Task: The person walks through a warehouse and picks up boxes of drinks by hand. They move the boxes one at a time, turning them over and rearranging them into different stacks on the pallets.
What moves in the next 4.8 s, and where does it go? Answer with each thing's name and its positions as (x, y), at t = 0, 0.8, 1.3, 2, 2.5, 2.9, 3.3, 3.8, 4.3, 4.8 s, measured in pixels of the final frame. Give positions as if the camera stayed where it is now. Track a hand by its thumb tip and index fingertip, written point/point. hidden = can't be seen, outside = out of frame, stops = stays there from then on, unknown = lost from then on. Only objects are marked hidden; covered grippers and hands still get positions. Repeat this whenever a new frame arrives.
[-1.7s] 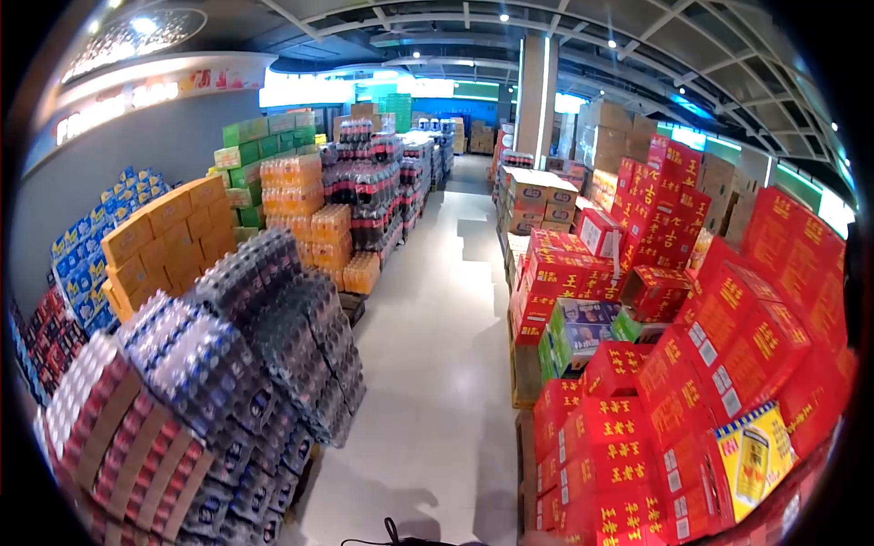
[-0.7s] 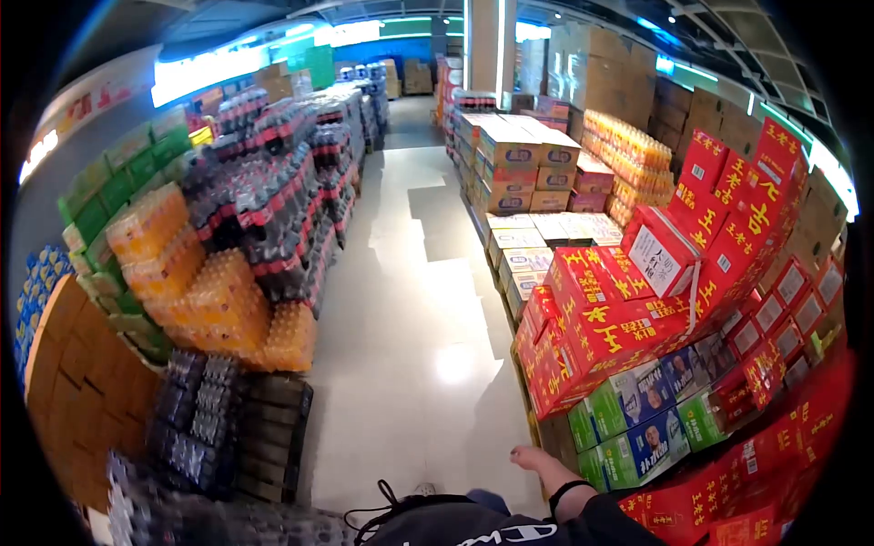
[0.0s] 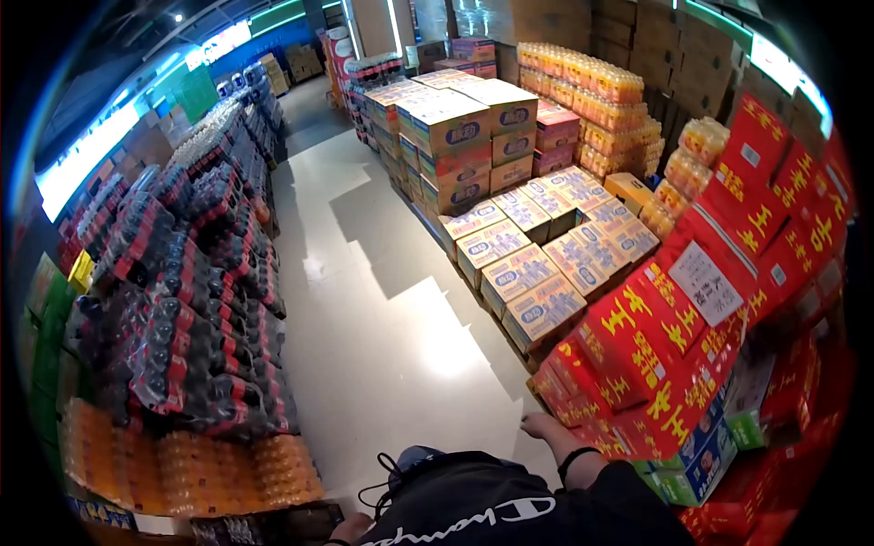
tan and blue Mizone drink carton: (472, 221) (472, 221) (472, 221) (472, 221) (472, 221) (474, 217) (469, 221) (461, 232) (463, 229) (407, 166)
left hand: (373, 524)/(370, 523) (337, 260)/(336, 262) (343, 239)/(343, 243) (360, 198)/(359, 202) (435, 223)/(434, 228) (450, 222)/(448, 232) (443, 232)/(446, 240) (424, 242)/(431, 247) (441, 237)/(449, 245) (373, 153)/(384, 162)
right hand: (521, 427)/(525, 422) (466, 314)/(475, 317) (429, 188)/(435, 191) (470, 186)/(476, 191) (488, 197)/(495, 199) (492, 206)/(500, 208) (484, 203)/(493, 206) (482, 205)/(489, 215) (478, 199)/(486, 211) (462, 150)/(459, 160)

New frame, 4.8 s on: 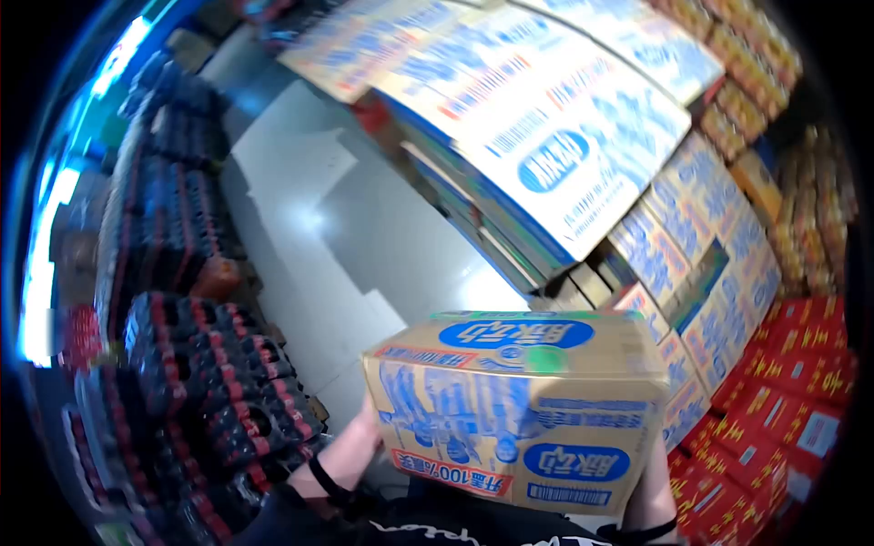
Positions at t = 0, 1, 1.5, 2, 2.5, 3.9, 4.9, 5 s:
tan and blue Mizone drink carton: (516, 407) (503, 93) (457, 1) outside outside outside outside outside
left hand: (390, 355)/(428, 357) (255, 105)/(304, 87) outside (258, 5)/outside (246, 10)/(251, 2) outside outside outside
right hand: (665, 353)/(636, 339) (757, 223)/(698, 176) (545, 37)/(537, 47) outside outside (255, 19)/(299, 6) outside outside

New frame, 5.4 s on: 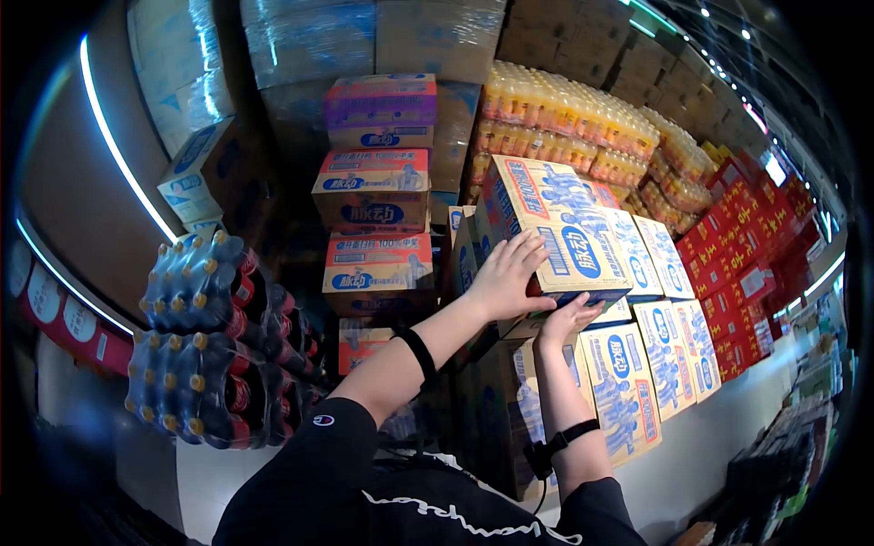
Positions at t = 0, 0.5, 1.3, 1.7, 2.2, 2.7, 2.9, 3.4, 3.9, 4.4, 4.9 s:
tan and blue Mizone drink carton: (549, 232) (558, 247) (538, 227) (536, 231) (526, 237) stops
left hand: (548, 297)/(544, 251) (515, 176)/(497, 155) (492, 161)/(474, 149) (489, 160)/(484, 149) (501, 356)/(510, 346) outside/(645, 545) outside/(660, 539) (720, 490)/(717, 484) (738, 443)/(733, 439) (728, 407)/(721, 405) (737, 393)/(728, 394)
right hand: (587, 293)/(604, 302) (596, 317)/(622, 309) (581, 265)/(603, 277) (569, 265)/(600, 280) (592, 433)/(588, 417) outside outside outside (707, 480)/(707, 479) (721, 409)/(718, 405) (713, 386)/(709, 383)

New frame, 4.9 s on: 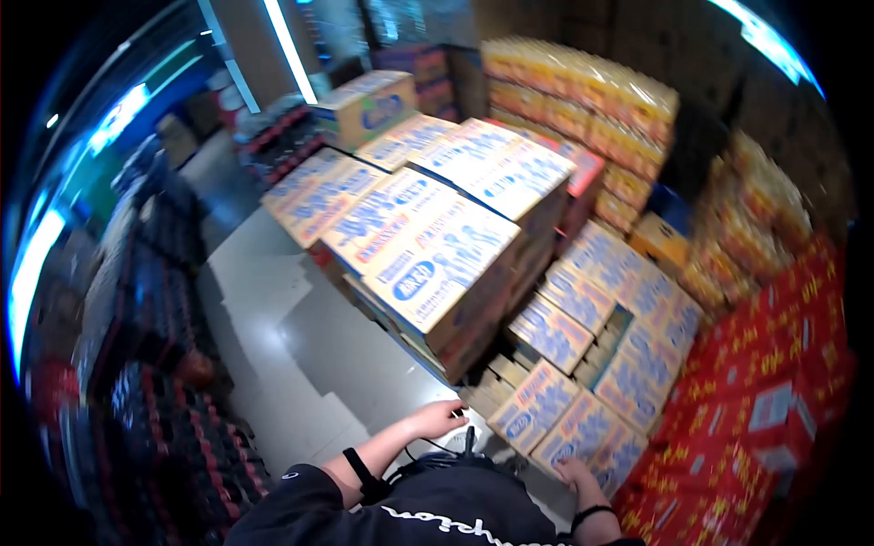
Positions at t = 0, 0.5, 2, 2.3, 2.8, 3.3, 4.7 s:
left hand: (468, 422)/(466, 409) (480, 446)/(475, 432) (383, 428)/(392, 417) (385, 431)/(394, 419) (381, 433)/(389, 420) (377, 432)/(385, 420) (361, 431)/(368, 417)
right hand: (551, 466)/(558, 461) (569, 467)/(574, 466) (474, 511)/(485, 510) (470, 508)/(480, 507) (478, 503)/(491, 501) (538, 461)/(548, 458) (377, 373)/(403, 336)

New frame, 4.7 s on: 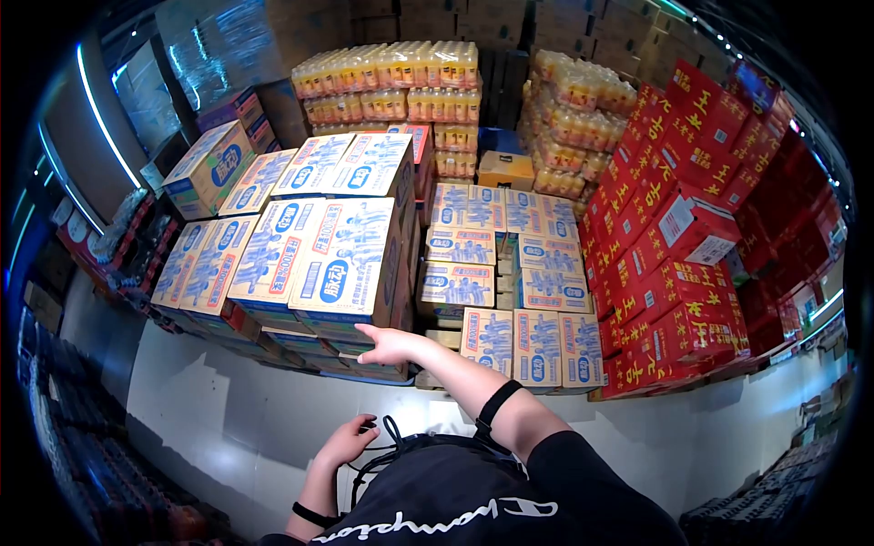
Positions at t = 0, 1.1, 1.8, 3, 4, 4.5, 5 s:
left hand: (379, 430)/(373, 418) (376, 435)/(371, 424) (381, 432)/(376, 421) (380, 410)/(376, 399) (399, 283)/(391, 271) (320, 306)/(306, 316) (329, 306)/(326, 328)
right hand: (359, 362)/(358, 322) (356, 367)/(353, 327) (374, 366)/(373, 329) (469, 394)/(471, 382) (552, 402)/(552, 401) (438, 273)/(441, 267) (333, 206)/(344, 194)

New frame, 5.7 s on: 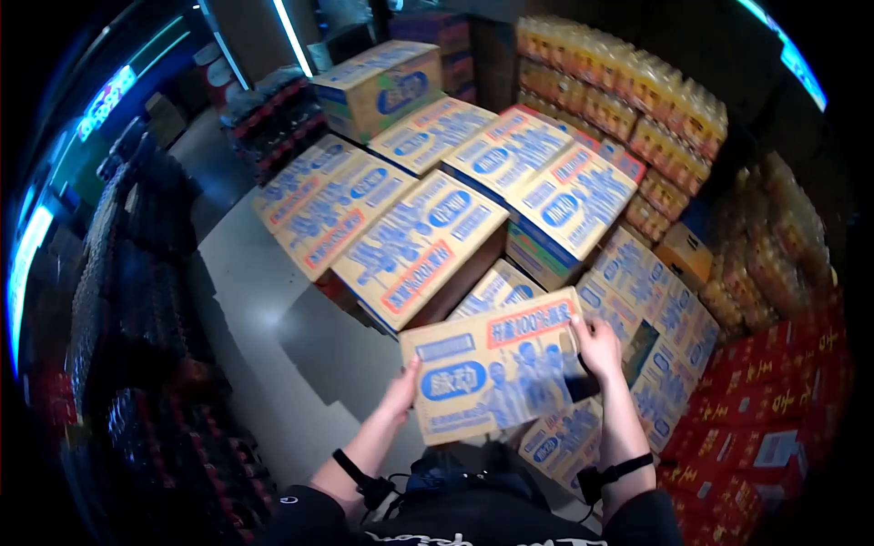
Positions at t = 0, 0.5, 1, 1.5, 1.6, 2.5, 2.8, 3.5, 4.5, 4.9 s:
tan and blue Mizone drink carton: (498, 366) (498, 358) (519, 412) (551, 439) (554, 433) (517, 396) stops
tan and blue Mizone drink carton: (497, 291) (497, 291) (497, 291) (497, 291) (497, 291) (497, 291) (497, 291) (499, 327) (570, 396) (568, 403)
left hand: (415, 356)/(424, 364) (416, 352)/(440, 358) (452, 407)/(477, 405) (474, 470)/(490, 468) (477, 467)/(497, 465) (493, 429)/(494, 422) (494, 437)/(497, 437) (428, 347)/(419, 352) (558, 393)/(554, 364) (558, 365)/(556, 359)
right hand: (576, 315)/(586, 319) (580, 318)/(568, 330) (612, 365)/(588, 371) (637, 400)/(619, 401) (634, 391)/(619, 390) (527, 388)/(530, 373) (517, 454)/(517, 441) (545, 302)/(554, 301) (557, 433)/(561, 440) (569, 436)/(559, 426)

